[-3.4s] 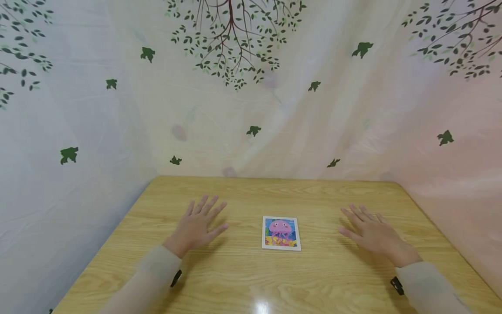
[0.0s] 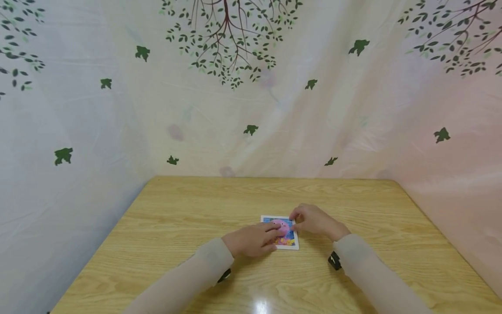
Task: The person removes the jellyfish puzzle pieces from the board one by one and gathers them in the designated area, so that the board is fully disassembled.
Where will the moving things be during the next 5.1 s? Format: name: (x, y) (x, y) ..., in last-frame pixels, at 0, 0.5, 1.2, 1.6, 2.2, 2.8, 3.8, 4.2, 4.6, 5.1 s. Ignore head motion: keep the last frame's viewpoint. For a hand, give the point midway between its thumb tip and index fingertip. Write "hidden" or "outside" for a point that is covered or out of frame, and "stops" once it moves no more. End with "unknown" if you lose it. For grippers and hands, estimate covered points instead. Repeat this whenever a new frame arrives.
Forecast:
blue and pink corner puzzle piece: (288, 222) (288, 222) (288, 223) (288, 222) (287, 220) (294, 219) (349, 224) stops
right hand: (291, 225) (291, 225) (291, 224) (291, 223) (291, 221) (295, 217) (349, 220) (352, 223) (352, 223) (347, 217)

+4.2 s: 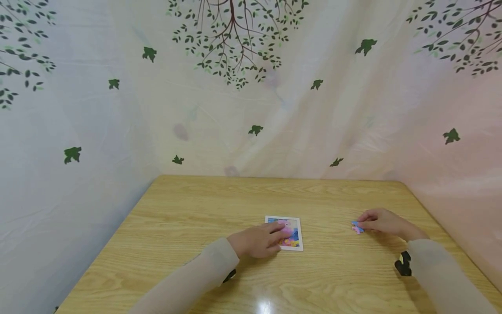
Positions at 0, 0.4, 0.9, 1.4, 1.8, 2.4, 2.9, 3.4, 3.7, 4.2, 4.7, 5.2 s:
right hand: (358, 225) (358, 224) (352, 219) (337, 220) (321, 221) (293, 221) (288, 221) (286, 223) (286, 223) (287, 222) (284, 220) (283, 219)

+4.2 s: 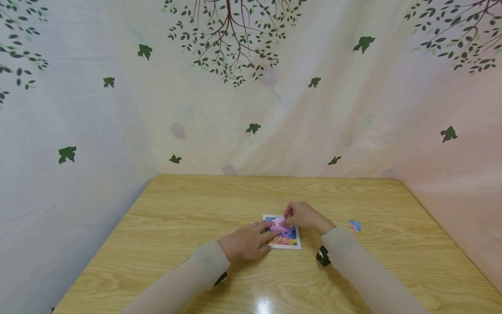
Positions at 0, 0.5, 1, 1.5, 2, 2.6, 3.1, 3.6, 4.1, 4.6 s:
pink puzzle piece with jellyfish eyes: (279, 222) (279, 221) (279, 221) (279, 222) (279, 222) (280, 220) (302, 217) (330, 218) (339, 222) (339, 223)
right hand: (285, 221) (282, 219) (281, 218) (281, 218) (281, 219) (282, 217) (303, 214) (330, 215) (339, 220) (339, 221)

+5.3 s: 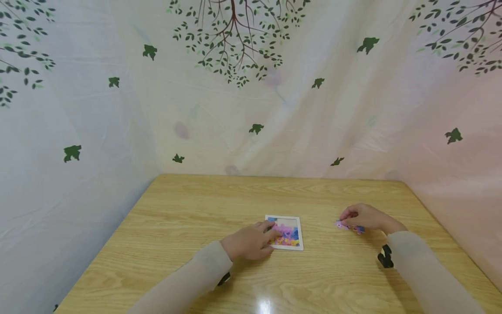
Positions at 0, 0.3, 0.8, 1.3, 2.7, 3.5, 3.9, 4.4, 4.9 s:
blue corner puzzle piece with pink tab: (272, 220) (272, 220) (272, 220) (272, 220) (272, 220) (271, 222) (271, 221) (272, 220) (291, 219)
right hand: (341, 222) (337, 219) (323, 218) (295, 217) (277, 222) (276, 220) (273, 219) (274, 217) (290, 214)

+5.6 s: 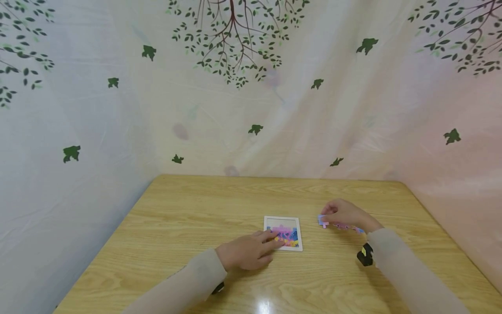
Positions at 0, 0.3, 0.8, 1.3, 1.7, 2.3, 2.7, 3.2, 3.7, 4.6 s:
right hand: (321, 218) (324, 220) (325, 221) (326, 221) (325, 222) (320, 221) (316, 220) (301, 224) (294, 231) (295, 233)

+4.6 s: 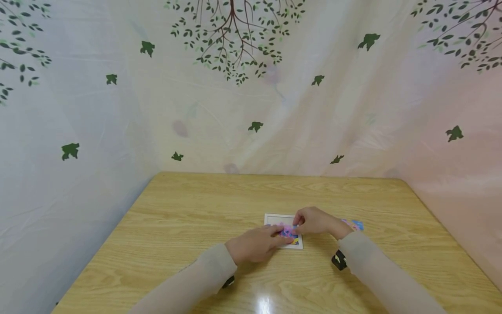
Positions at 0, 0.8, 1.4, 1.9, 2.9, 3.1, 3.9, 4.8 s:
pink and dark blue edge puzzle piece: (292, 230) (292, 229) (296, 223) (318, 224) (361, 235) stops
right hand: (295, 230) (295, 229) (299, 222) (320, 222) (363, 233) (364, 235) (362, 234) (360, 228)

